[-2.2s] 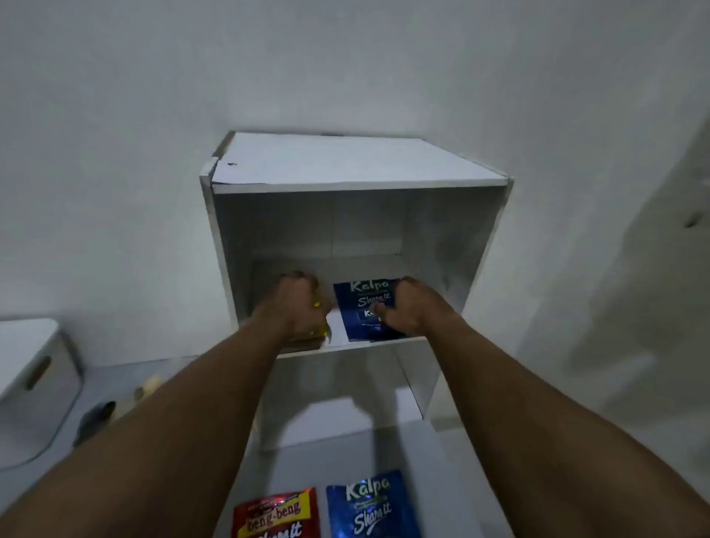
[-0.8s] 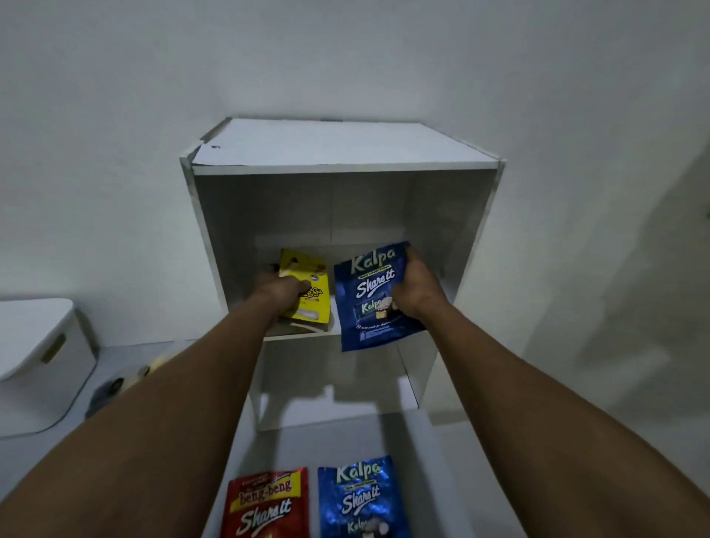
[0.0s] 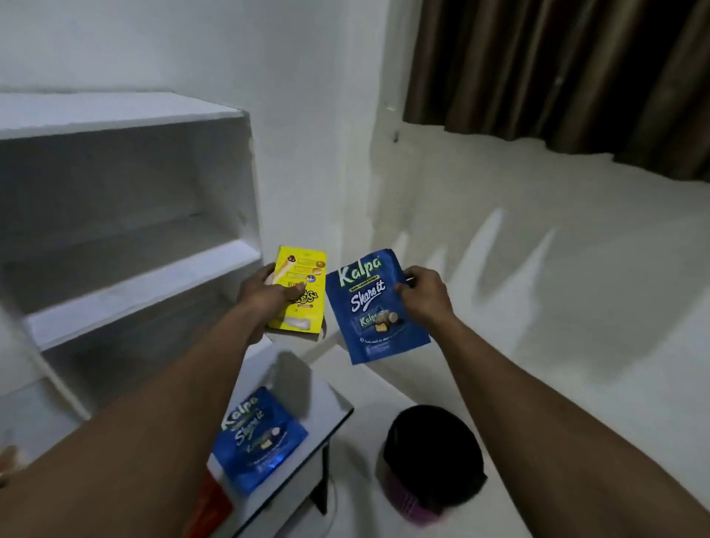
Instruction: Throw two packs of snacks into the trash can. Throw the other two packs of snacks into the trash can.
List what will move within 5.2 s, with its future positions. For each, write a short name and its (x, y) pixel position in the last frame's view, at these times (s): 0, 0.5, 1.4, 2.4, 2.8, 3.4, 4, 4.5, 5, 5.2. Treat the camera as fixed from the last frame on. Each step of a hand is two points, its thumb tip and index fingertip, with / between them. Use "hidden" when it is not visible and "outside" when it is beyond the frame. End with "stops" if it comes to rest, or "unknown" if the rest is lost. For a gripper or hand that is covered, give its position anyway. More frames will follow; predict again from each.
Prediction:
yellow snack box: (298, 292) (422, 353) (428, 436) (414, 461) (414, 461) hidden hidden hidden hidden hidden
blue Kalpa snack pouch: (374, 306) (460, 378) (450, 446) (427, 473) stops
blue Kalpa snack pouch: (256, 439) (256, 439) (256, 439) (256, 439) (256, 439) (257, 437) (257, 440) (277, 404) (379, 380) (426, 393)
red Beng-Beng snack pouch: (207, 507) (207, 507) (207, 507) (207, 507) (207, 507) (179, 502) (174, 502) (183, 437) (308, 375) (364, 378)
left hand: (308, 289)/(288, 266) (422, 354)/(409, 333) (427, 434)/(421, 417) (371, 367)/(361, 349) (236, 418)/(219, 399) (185, 491)/(140, 479) (175, 489)/(139, 494) (185, 418)/(148, 401) (300, 362)/(287, 338) (358, 367)/(347, 338)
right hand: (399, 286)/(395, 281) (484, 367)/(482, 344) (466, 444)/(464, 432) (415, 358)/(422, 347) (294, 366)/(303, 347) (251, 436)/(252, 397) (263, 410)/(265, 402) (282, 379)/(273, 348) (391, 352)/(391, 334) (438, 370)/(439, 350)

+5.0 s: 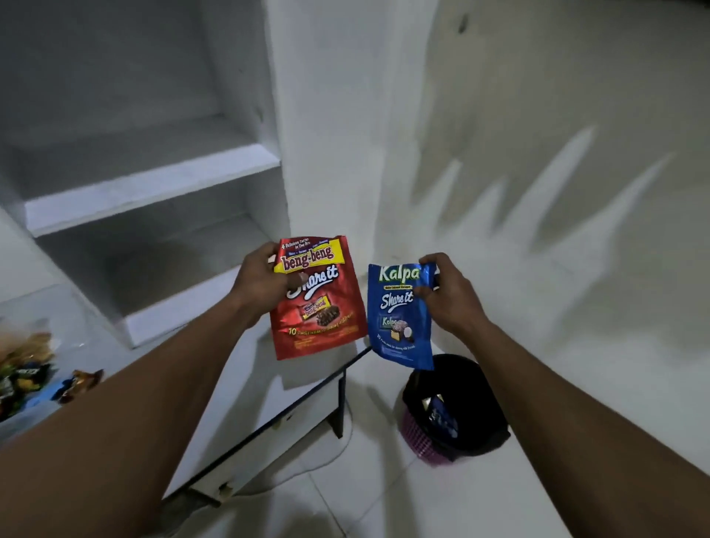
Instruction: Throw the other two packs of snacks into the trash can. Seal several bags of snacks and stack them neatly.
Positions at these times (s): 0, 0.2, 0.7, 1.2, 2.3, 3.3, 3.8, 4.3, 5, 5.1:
blue Kalpa snack pouch: (401, 314) (455, 337) (499, 371) (478, 398) hidden hidden hidden hidden hidden hidden
red Beng-Beng snack pouch: (316, 297) (386, 310) (458, 346) (448, 379) (470, 423) hidden hidden hidden hidden hidden
left hand: (308, 282)/(296, 254) (377, 297)/(368, 263) (455, 336)/(448, 314) (445, 370)/(440, 350) (401, 307)/(387, 292) outside outside outside outside outside
right hand: (418, 285)/(421, 264) (474, 313)/(478, 290) (515, 363)/(518, 347) (491, 397)/(492, 382) (455, 305)/(462, 283) outside outside outside outside outside

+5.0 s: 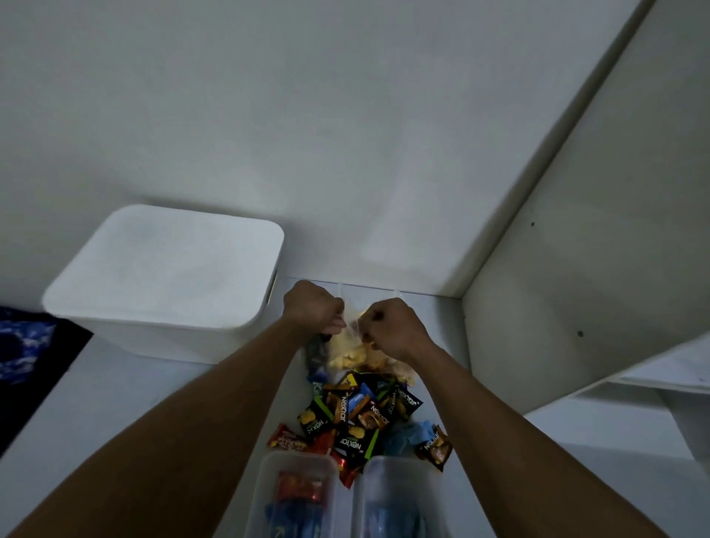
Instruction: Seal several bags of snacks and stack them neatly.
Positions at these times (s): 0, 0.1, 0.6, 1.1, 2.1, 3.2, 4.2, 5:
clear zip bag of dark snacks: (319, 349) (317, 343) (326, 337) hidden hidden hidden hidden hidden
left hand: (342, 311)/(340, 317) (344, 299)/(340, 307) (352, 231)/(351, 235) (375, 135)/(367, 128) (382, 7)/(375, 47) outside (424, 73)/(417, 103) outside/(434, 8)
right hand: (367, 326)/(360, 337) (365, 315)/(364, 327) (386, 238)/(384, 250) (448, 171)/(437, 171) (454, 32)/(445, 50) outside/(461, 3) (534, 107)/(523, 119) (515, 17)/(505, 47)

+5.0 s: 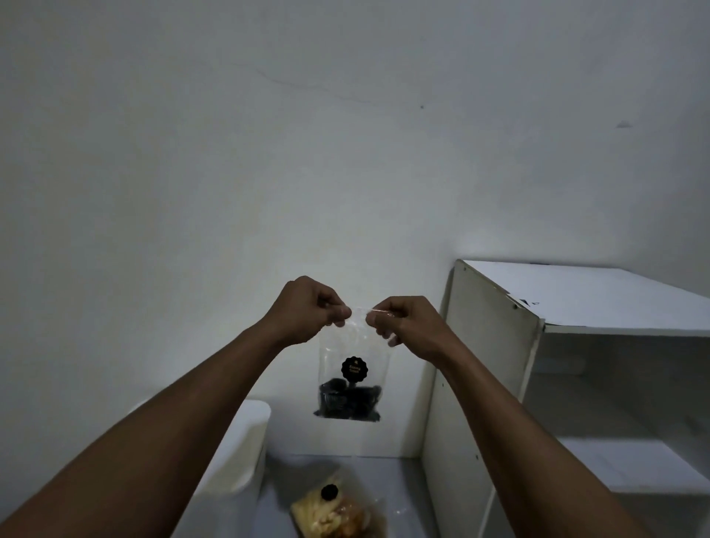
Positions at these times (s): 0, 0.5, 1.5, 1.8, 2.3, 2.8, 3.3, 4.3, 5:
clear zip bag of dark snacks: (353, 371) (333, 367) (317, 391) (314, 398) (316, 406) (282, 504) stops
clear zip bag of yellow stick snacks: (324, 505) (324, 505) (324, 505) (324, 505) (325, 497) (327, 504) (335, 467) (330, 436) (320, 439)
left hand: (347, 311)/(346, 316) (329, 324)/(330, 323) (305, 414)/(308, 410) (299, 424)/(303, 418) (312, 443)/(303, 436) (328, 495)/(315, 483) (335, 455)/(324, 439) (334, 355)/(336, 358) (336, 344)/(334, 354)
right hand: (371, 317)/(372, 324) (372, 344)/(370, 341) (331, 419)/(333, 417) (328, 425)/(331, 425) (342, 444)/(348, 437) (368, 473)/(366, 473) (356, 438)/(349, 433) (358, 360)/(355, 368) (364, 356)/(362, 359)

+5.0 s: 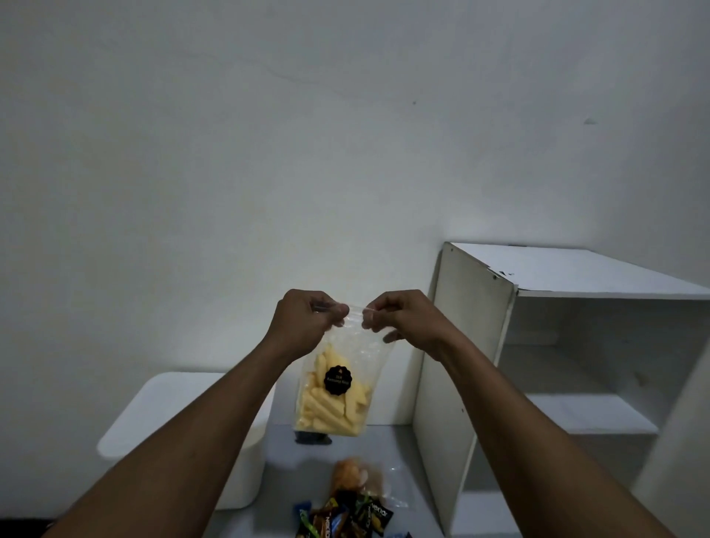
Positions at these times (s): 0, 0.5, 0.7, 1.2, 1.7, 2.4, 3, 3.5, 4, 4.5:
clear zip bag of yellow stick snacks: (338, 377) (344, 374) (356, 381) (359, 377) (363, 374) (358, 371) (346, 358) (340, 355) (339, 347) (345, 357)
left hand: (345, 306)/(344, 315) (354, 314)/(351, 319) (367, 320)/(360, 326) (371, 310)/(369, 316) (376, 308)/(374, 314) (367, 309)/(367, 313) (341, 299)/(342, 302) (331, 294)/(332, 297) (329, 288)/(330, 292) (339, 297)/(340, 298)
right hand: (369, 316)/(368, 320) (381, 320)/(379, 323) (387, 321)/(386, 324) (396, 318)/(395, 322) (400, 316)/(399, 321) (387, 314)/(384, 318) (378, 307)/(377, 311) (361, 298)/(362, 306) (357, 293)/(359, 299) (360, 296)/(362, 306)

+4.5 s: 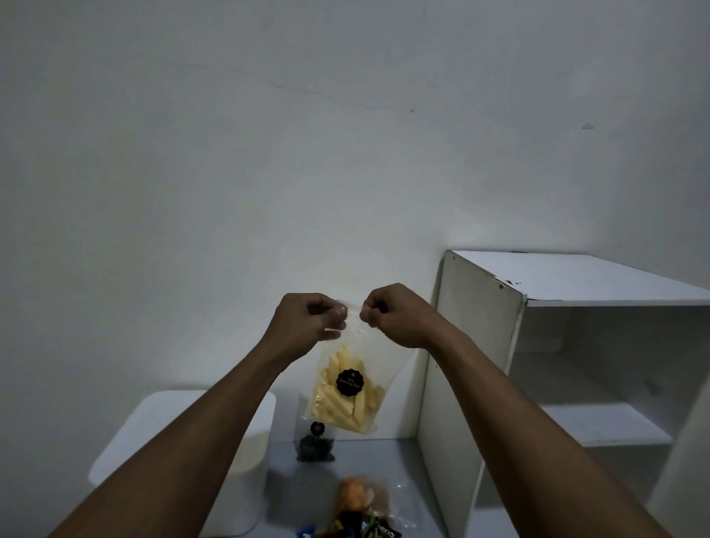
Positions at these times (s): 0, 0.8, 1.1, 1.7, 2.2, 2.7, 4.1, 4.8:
clear zip bag of yellow stick snacks: (351, 376) (339, 391) (336, 407) (317, 445) stops
clear zip bag of orange snacks: (355, 494) (355, 494) (355, 494) (355, 494) (355, 494) (369, 492) (344, 399) (360, 376)
left hand: (342, 312)/(343, 313) (321, 331)/(326, 336) (323, 380)/(324, 371) (306, 430)/(301, 420) (307, 435)/(291, 420) (362, 491)/(357, 470) (335, 344)/(340, 349) (356, 323)/(356, 327)
right hand: (364, 310)/(366, 321) (368, 358)/(371, 337) (367, 388)/(364, 385) (337, 427)/(339, 418) (346, 429)/(346, 413) (383, 486)/(390, 463) (354, 348)/(354, 352) (372, 321)/(372, 328)

